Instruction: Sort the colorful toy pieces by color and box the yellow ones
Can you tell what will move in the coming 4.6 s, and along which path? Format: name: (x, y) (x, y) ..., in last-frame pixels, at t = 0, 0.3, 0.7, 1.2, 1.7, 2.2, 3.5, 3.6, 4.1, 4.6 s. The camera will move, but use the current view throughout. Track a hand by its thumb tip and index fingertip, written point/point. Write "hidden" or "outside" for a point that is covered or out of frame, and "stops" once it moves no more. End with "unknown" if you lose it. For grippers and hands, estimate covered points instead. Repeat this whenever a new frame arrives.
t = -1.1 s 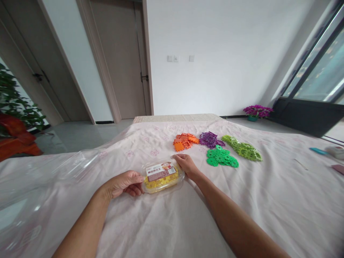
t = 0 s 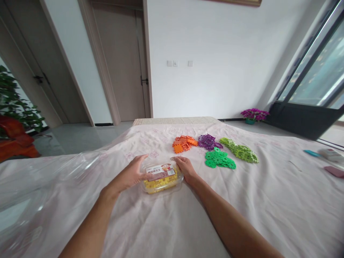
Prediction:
clear labeled box of yellow pieces: (162, 176) (165, 176) (166, 176) (159, 157) (152, 144) stops
clear plastic container base: (80, 171) (80, 171) (80, 171) (80, 171) (80, 171) (80, 171) (97, 165) (122, 171) (165, 179) (166, 178)
clear lid with white label: hidden hidden hidden hidden hidden hidden (96, 160) (121, 165) (161, 173) (159, 172)
left hand: (154, 174)/(149, 155) (162, 192)/(156, 163) (163, 195)/(161, 165) (156, 160)/(162, 151) (149, 148)/(153, 140) (111, 152)/(112, 144) (112, 154)/(118, 153) (128, 162)/(136, 159) (174, 188)/(181, 186) (167, 185)/(175, 182)
right hand: (172, 159)/(172, 164) (172, 159)/(172, 164) (173, 158)/(171, 162) (181, 155)/(178, 155) (180, 157)/(177, 155) (179, 157)/(175, 156) (178, 158)/(175, 156) (178, 158)/(175, 156) (185, 152)/(178, 154) (176, 161)/(173, 157)

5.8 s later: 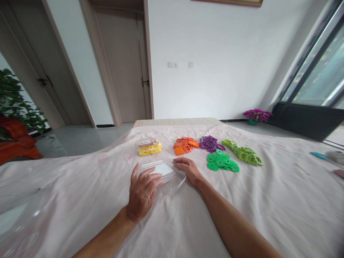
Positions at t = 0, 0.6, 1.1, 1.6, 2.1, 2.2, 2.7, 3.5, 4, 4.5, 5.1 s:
clear plastic container base: (169, 180) (169, 178) (171, 176) (170, 175) (171, 175) (170, 175) (156, 181) (157, 179) (162, 180) stops
clear lid with white label: (160, 171) (159, 169) (152, 166) (137, 161) (136, 170) (135, 170) (122, 169) stops
left hand: (154, 182)/(163, 183) (153, 182)/(162, 182) (150, 177)/(158, 176) (139, 172)/(149, 166) (143, 178)/(149, 171) (140, 178)/(147, 172) (128, 182)/(137, 168) (149, 162)/(148, 156) (154, 167)/(154, 154) (154, 166)/(154, 154) (155, 165)/(156, 156)
right hand: (177, 165)/(174, 161) (179, 165)/(176, 161) (179, 165)/(177, 160) (182, 165)/(179, 160) (183, 166)/(179, 161) (182, 166)/(179, 161) (175, 164)/(173, 167) (184, 164)/(181, 156) (189, 153)/(189, 148) (187, 152)/(190, 148) (186, 151)/(188, 148)

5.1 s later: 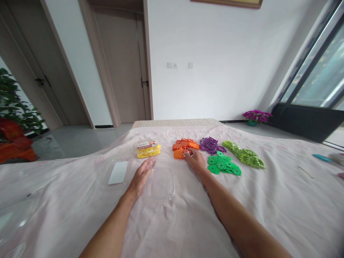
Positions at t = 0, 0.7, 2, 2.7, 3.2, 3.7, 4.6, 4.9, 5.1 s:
pair of orange square toy pieces: (181, 153) (182, 151) (156, 182) stops
small bunch of orange toy pieces: hidden hidden (180, 147) (179, 148) (178, 155) (177, 159) (179, 155) (159, 173) (153, 182)
left hand: (154, 169)/(155, 158) (154, 176)/(154, 164) unknown
right hand: (186, 153)/(188, 150) (184, 152)/(186, 151) (172, 160)/(171, 164) (178, 155)/(178, 146) (180, 161)/(178, 157) (176, 163)/(175, 156) (180, 162)/(178, 155) (164, 179)/(157, 171) (158, 187)/(151, 181)

